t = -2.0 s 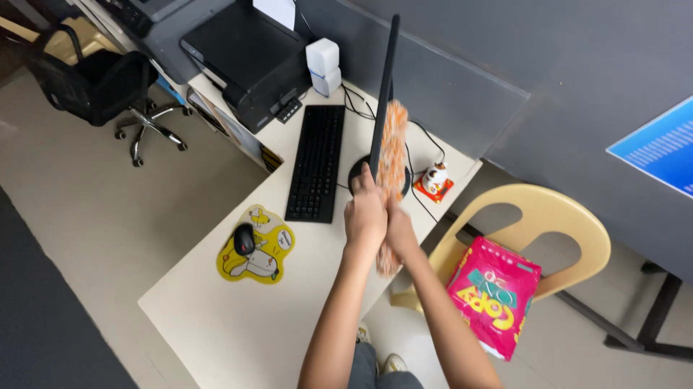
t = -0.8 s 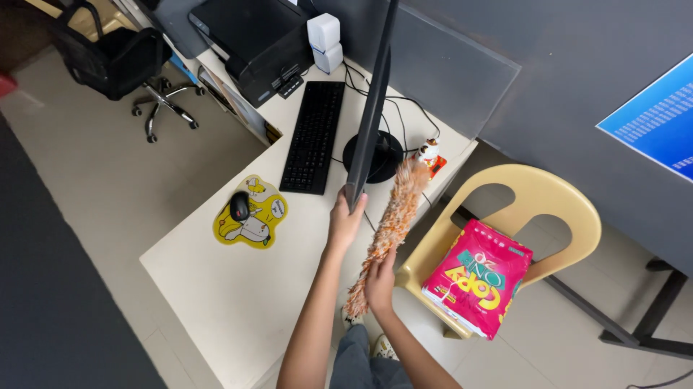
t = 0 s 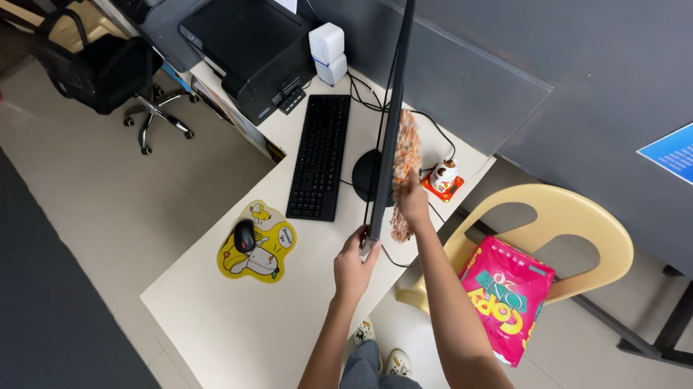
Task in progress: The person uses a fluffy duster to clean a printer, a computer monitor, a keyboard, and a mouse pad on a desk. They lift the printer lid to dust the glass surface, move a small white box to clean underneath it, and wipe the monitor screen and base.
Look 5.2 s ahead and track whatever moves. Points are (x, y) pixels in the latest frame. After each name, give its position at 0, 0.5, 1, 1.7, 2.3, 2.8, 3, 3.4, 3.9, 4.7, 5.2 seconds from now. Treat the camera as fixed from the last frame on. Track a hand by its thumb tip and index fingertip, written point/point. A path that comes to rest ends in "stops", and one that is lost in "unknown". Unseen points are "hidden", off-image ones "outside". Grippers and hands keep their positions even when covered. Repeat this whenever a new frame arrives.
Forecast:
orange and white fluffy duster: (406, 171) (441, 149) (326, 158) (366, 249) (367, 274) (389, 279) (388, 281) (422, 264) (401, 236) (421, 233) (442, 260)
thin black monitor cable: (401, 266) (401, 266) (401, 266) (401, 266) (401, 266) (403, 262) (398, 262) (399, 260) (388, 269) (373, 258) (350, 268)
left hand: (379, 242)/(363, 226) (344, 238)/(349, 222) (329, 192)/(330, 179) (367, 271)/(364, 271) (413, 280)/(418, 264) (414, 264)/(418, 254) (408, 271)/(408, 263) (398, 263)/(400, 255) (391, 273)/(392, 265) (373, 261)/(374, 256) (355, 272)/(355, 267)
right hand: (405, 185)/(411, 167) (420, 193)/(441, 173) (304, 251)/(321, 203) (368, 286)/(375, 276) (393, 327)/(397, 311) (421, 324)/(423, 308) (424, 328)/(426, 311) (440, 307)/(446, 292) (409, 256)/(409, 249) (427, 265)/(434, 250) (459, 297)/(463, 281)

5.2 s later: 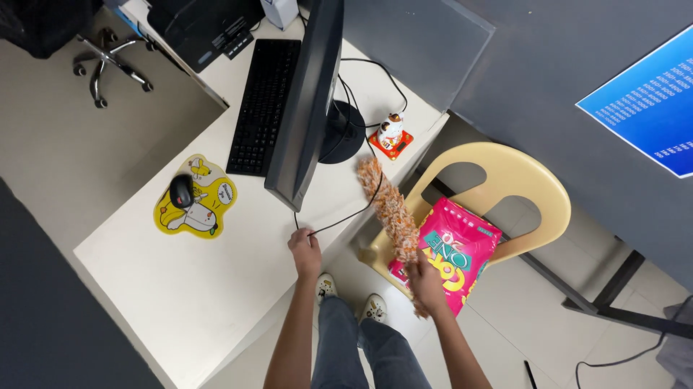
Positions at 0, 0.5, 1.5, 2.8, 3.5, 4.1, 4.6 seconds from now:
orange and white fluffy duster: (397, 227) (459, 201) (389, 162) (410, 151) (402, 157) (415, 140) (435, 154)
white lucky cat figurine on red base: (391, 135) (391, 135) (372, 97) (367, 102) (360, 106) (383, 101) (395, 116)
thin black monitor cable: (310, 233) (315, 213) stops
left hand: (312, 237)/(312, 232) (370, 199)/(361, 181) (378, 133)/(376, 106) (373, 139)/(366, 113) (369, 126)/(351, 115) (392, 134)/(379, 111) (389, 159)/(391, 130)
right hand: (410, 263)/(417, 248) (462, 239)/(468, 231) (386, 194)/(393, 182) (426, 195)/(430, 177) (410, 198)/(417, 181) (412, 186)/(423, 165) (427, 185)/(433, 178)

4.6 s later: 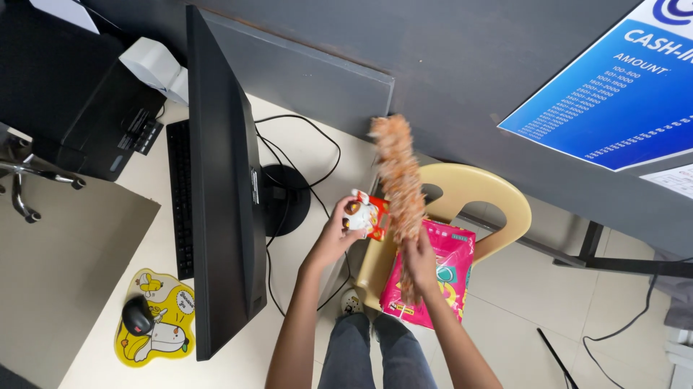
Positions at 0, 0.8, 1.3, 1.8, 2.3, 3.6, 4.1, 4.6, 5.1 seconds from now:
orange and white fluffy duster: (404, 200) (401, 207) (391, 228) (440, 221) (411, 256) (371, 324) (333, 280) (370, 283) (362, 253)
white lucky cat figurine on red base: (363, 215) (357, 233) (349, 218) (361, 232) (356, 274) (293, 335) (263, 351) stops
thin black monitor cable: (285, 316) (285, 316) (285, 316) (285, 316) (285, 316) (285, 316) (341, 315) (341, 322) (319, 334)
left hand: (363, 232)/(353, 198) (367, 230)/(338, 224) (361, 219)/(333, 202) (363, 250)/(356, 221) (367, 284)/(347, 261) (304, 339)/(272, 322) (339, 339)/(341, 336) (338, 284)/(338, 279) (331, 228)/(326, 219)
right hand: (408, 237)/(409, 224) (387, 247)/(394, 237) (415, 276)/(414, 259) (472, 263)/(471, 242) (449, 290)/(442, 272) (377, 338)/(377, 325) (348, 301)/(347, 285) (382, 308)/(384, 305) (383, 272)/(382, 261)

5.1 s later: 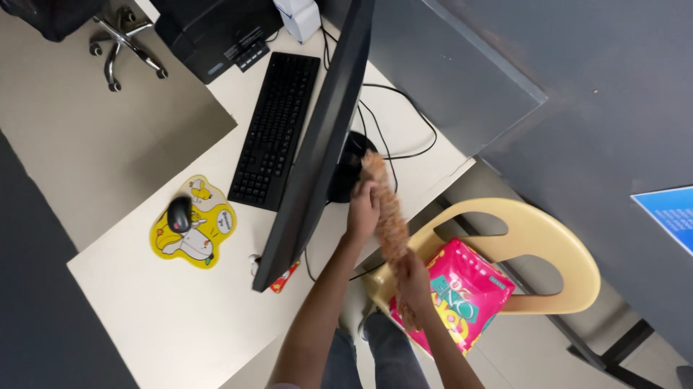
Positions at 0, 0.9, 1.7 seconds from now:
orange and white fluffy duster: (392, 232) (356, 238) (408, 232)
left hand: (376, 195)/(375, 185) (337, 243)/(319, 227) (372, 196)/(372, 184)
right hand: (405, 258)/(408, 248) (360, 248)/(362, 231) (407, 264)/(413, 257)

